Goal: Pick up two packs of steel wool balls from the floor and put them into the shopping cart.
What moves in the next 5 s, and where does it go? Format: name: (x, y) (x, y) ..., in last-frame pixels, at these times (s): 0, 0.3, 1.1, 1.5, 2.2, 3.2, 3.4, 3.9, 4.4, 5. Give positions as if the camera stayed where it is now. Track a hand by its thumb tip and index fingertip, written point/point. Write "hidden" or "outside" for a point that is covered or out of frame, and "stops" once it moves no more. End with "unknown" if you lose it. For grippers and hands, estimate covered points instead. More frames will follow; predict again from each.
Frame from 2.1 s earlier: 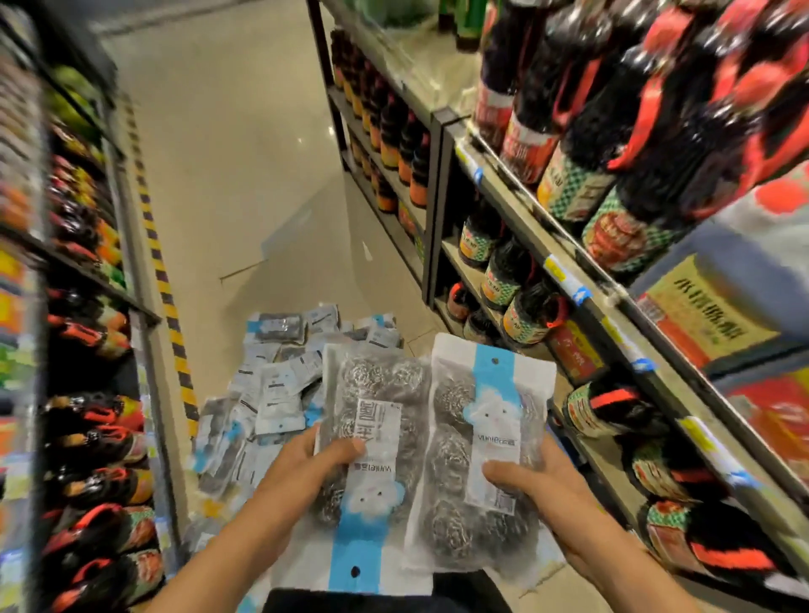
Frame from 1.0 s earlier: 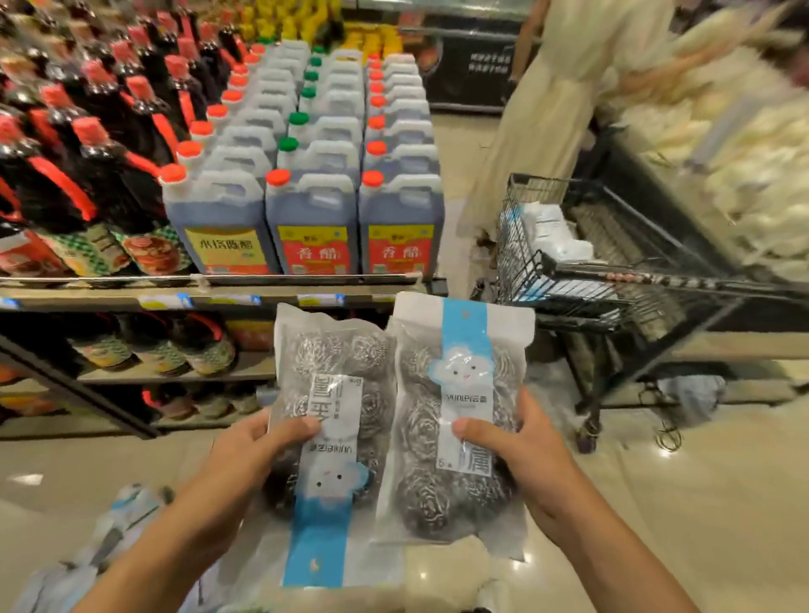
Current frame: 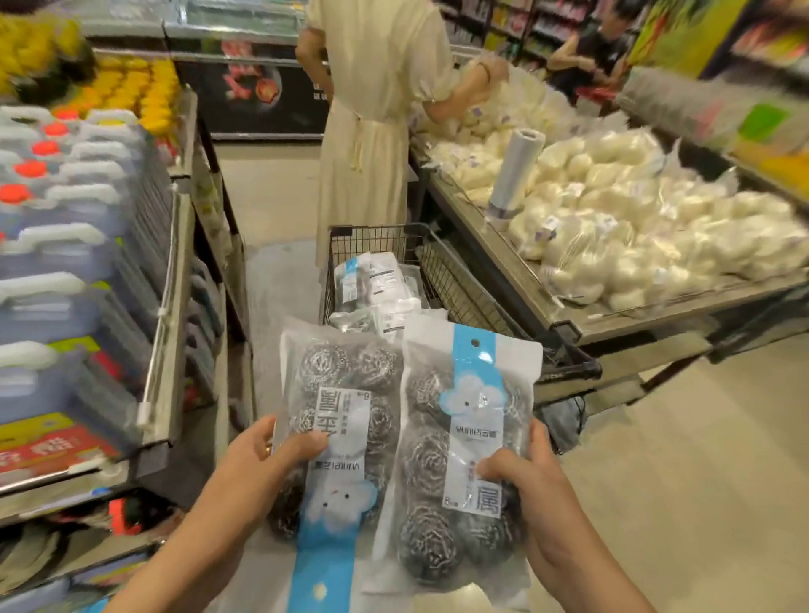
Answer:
steel wool pack, clear front with blue stripe: (336, 458) (368, 353) (387, 250) (369, 259) (374, 278) (377, 270) (377, 270) (377, 270) (377, 270) hidden
steel wool pack, clear front with blue stripe: (465, 455) (468, 354) (441, 244) (414, 253) (413, 278) (418, 272) (418, 272) (418, 272) (418, 272) hidden
left hand: (327, 435)/(329, 422) (360, 320)/(367, 321) (385, 236)/(380, 237) (366, 249)/(362, 253) (372, 269)/(364, 270) (371, 300)/(376, 298) (371, 299)/(376, 296) (388, 333)/(396, 324) (301, 589)/(307, 566) unknown
right hand: (471, 472)/(484, 419) (477, 364)/(484, 329) (447, 249)/(447, 234) (420, 257)/(420, 246) (416, 277)/(426, 275) (424, 291)/(422, 286) (433, 282)/(429, 276) (453, 286)/(450, 285) (377, 428)/(374, 429) outside

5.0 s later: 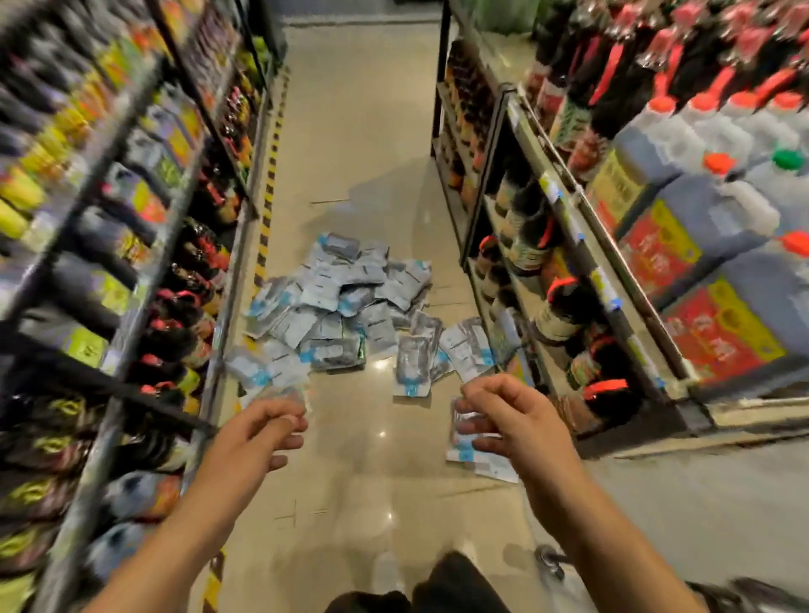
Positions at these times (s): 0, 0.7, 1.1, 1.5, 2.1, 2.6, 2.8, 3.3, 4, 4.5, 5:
steel wool pack, clear front with blue stripe: (334, 353) (334, 353) (334, 353) (334, 353) (334, 353) (329, 355) (329, 356) (332, 356) (308, 304) (278, 200) (281, 159)
steel wool pack, white printed back: (378, 329) (378, 329) (378, 329) (378, 329) (378, 329) (377, 329) (378, 330) (372, 331) (360, 299) (352, 204) (356, 167)
left hand: (287, 420)/(303, 416) (327, 270)/(337, 269) (310, 239)/(317, 239) (302, 253)/(307, 253) (334, 329)/(335, 335) (330, 341)/(337, 353) (329, 344)/(335, 356) (326, 349)/(331, 353) (307, 297)/(310, 297) (271, 189)/(277, 192) (278, 137)/(280, 157)
right hand: (465, 388)/(461, 396) (439, 261)/(435, 265) (396, 238)/(392, 237) (358, 254)/(356, 252) (356, 314)/(364, 317) (368, 321)/(393, 319) (367, 326)/(388, 322) (361, 328)/(374, 328) (350, 288)/(360, 287) (341, 194)/(348, 189) (346, 150)/(356, 147)

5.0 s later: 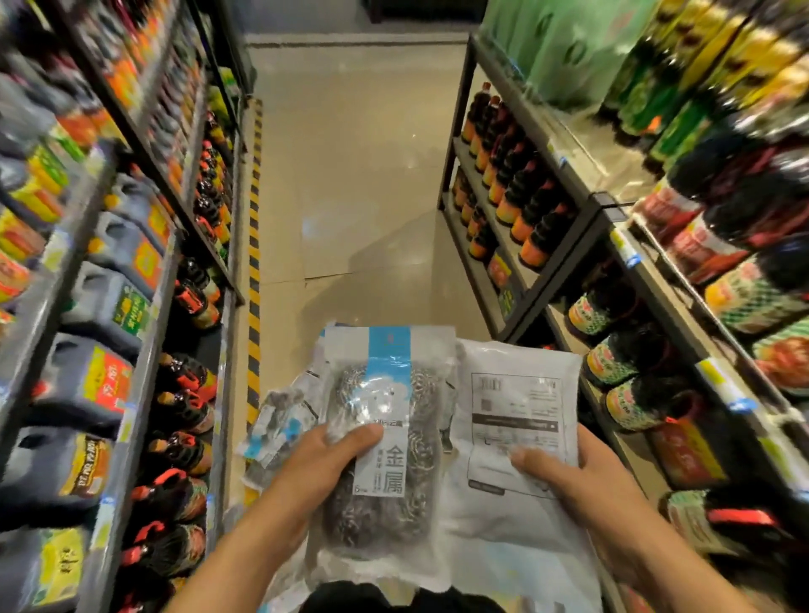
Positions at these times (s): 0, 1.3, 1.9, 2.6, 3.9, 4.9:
steel wool pack, clear front with blue stripe: (383, 452) outside hidden hidden outside outside
steel wool pack, white printed back: (518, 461) hidden hidden hidden outside outside
left hand: (384, 430)/(376, 439) outside unknown

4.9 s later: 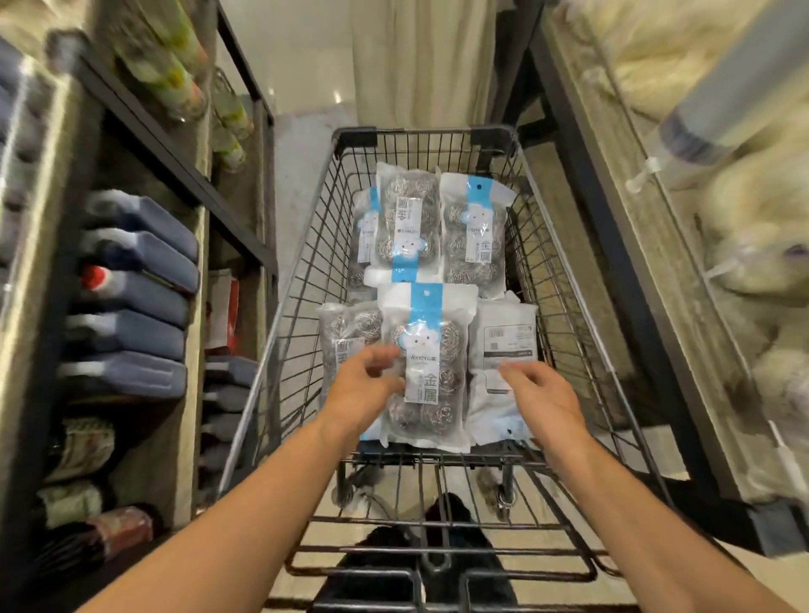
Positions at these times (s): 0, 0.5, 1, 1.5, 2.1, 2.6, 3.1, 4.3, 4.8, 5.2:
left hand: (400, 383)/(404, 358) (308, 480)/(330, 462) outside outside unknown
right hand: (504, 363)/(502, 363) (485, 465)/(477, 448) (487, 592)/(476, 572) outside unknown

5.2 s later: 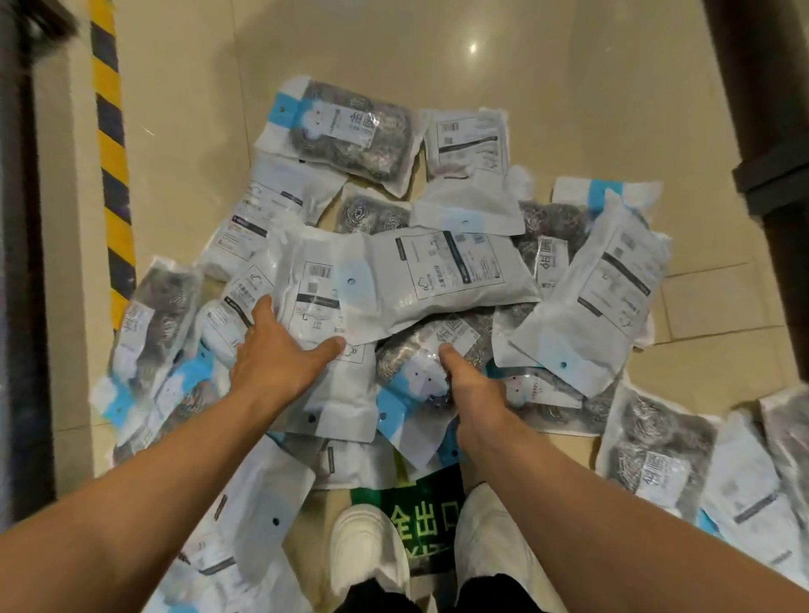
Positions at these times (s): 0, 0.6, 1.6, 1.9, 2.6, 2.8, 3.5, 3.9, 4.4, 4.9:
steel wool pack, white printed back: (326, 339) (278, 454) hidden hidden hidden hidden hidden hidden hidden hidden
steel wool pack, clear front with blue stripe: (427, 373) (531, 545) hidden hidden hidden hidden hidden hidden hidden hidden
left hand: (346, 340)/(265, 297) (291, 479)/(277, 424) unknown
right hand: (439, 341)/(463, 364) (513, 505)/(561, 497) unknown

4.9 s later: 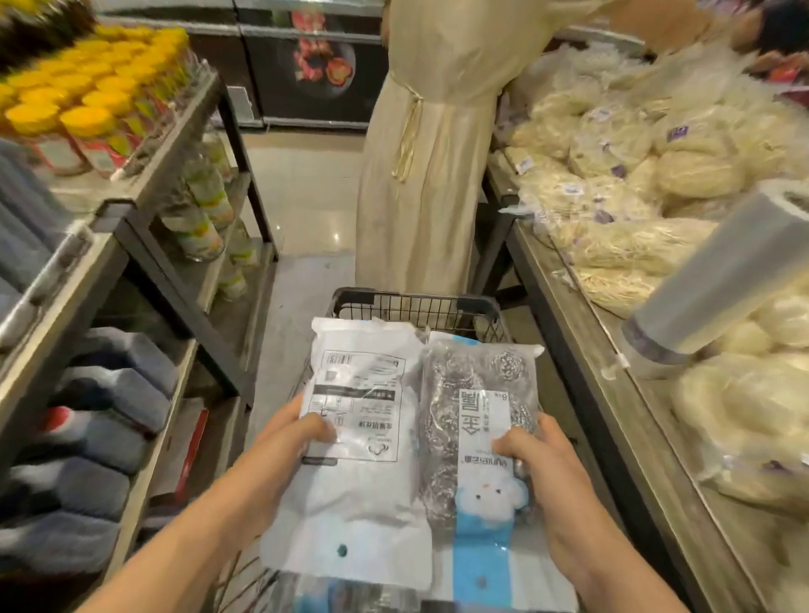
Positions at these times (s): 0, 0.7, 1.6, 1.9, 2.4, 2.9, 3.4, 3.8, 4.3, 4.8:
steel wool pack, white printed back: (358, 445) (367, 379) (362, 379) (358, 379) (358, 379) (358, 379) (358, 379) (358, 379) hidden hidden
steel wool pack, clear front with blue stripe: (485, 461) (436, 382) (422, 389) (426, 386) (426, 386) (426, 386) (426, 386) (426, 386) hidden hidden
left hand: (330, 442)/(351, 398) (352, 385)/(360, 378) (367, 387)/(332, 360) (367, 406)/(346, 382) (302, 537)/(292, 489) outside outside unknown
right hand: (494, 450)/(495, 416) (439, 378)/(443, 371) (428, 386)/(455, 359) (439, 400)/(461, 375) (464, 553)/(464, 542) outside outside unknown

